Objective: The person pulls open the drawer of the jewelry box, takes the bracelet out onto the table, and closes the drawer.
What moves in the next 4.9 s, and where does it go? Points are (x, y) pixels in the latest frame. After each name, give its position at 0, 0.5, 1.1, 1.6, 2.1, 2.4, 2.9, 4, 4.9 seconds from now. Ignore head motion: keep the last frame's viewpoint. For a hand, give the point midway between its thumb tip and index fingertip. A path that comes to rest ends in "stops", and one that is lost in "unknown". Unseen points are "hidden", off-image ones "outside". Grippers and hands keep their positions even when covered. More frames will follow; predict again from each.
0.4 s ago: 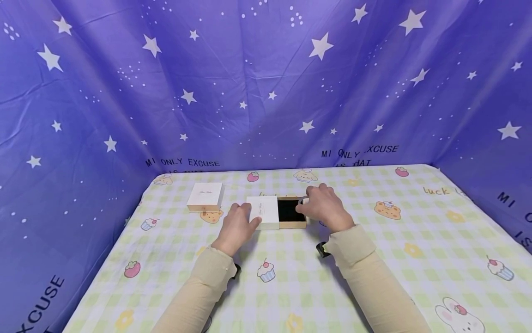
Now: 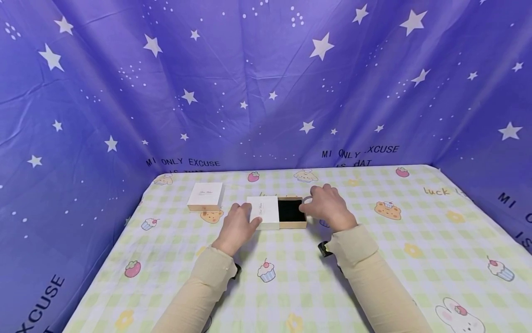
right hand: (315, 203) (318, 205) (321, 205) (322, 207) (323, 205) (324, 205) (322, 210) (322, 213) (319, 209)

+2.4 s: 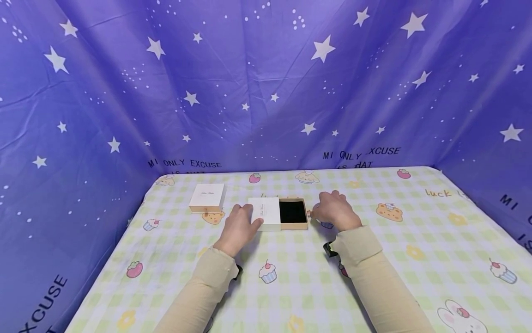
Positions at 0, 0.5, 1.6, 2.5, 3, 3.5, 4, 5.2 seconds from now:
right hand: (325, 207) (324, 211) (323, 214) (320, 210) (315, 209) stops

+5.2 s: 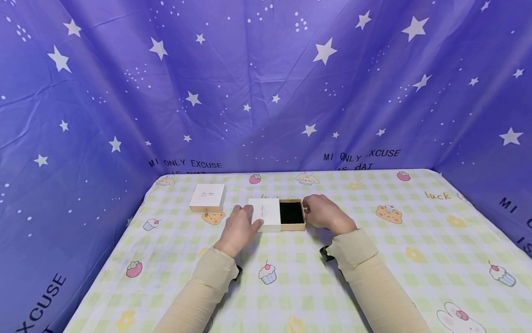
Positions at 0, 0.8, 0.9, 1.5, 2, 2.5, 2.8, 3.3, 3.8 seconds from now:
right hand: (313, 213) (311, 214) (311, 214) (307, 215) (307, 216) (304, 214) stops

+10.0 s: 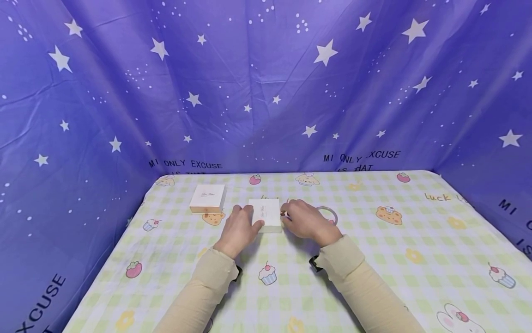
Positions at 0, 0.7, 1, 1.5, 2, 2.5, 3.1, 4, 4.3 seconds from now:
left hand: (264, 219) (263, 213) (262, 211) (254, 213) (238, 215) (222, 215) (210, 209) (201, 206) (202, 207)
right hand: (289, 216) (285, 214) (282, 213) (279, 212) (270, 211) (260, 211) (248, 210) (229, 213) (226, 215)

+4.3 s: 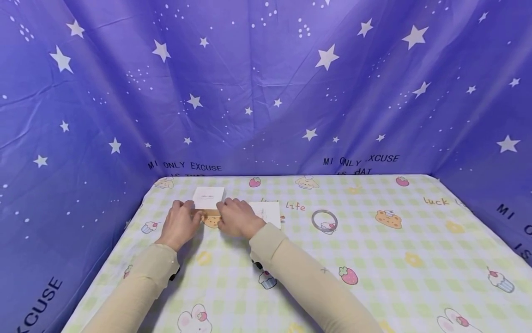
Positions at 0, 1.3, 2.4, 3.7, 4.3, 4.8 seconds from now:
left hand: (202, 209) (205, 215) (207, 221) (207, 225) (204, 209) (206, 201)

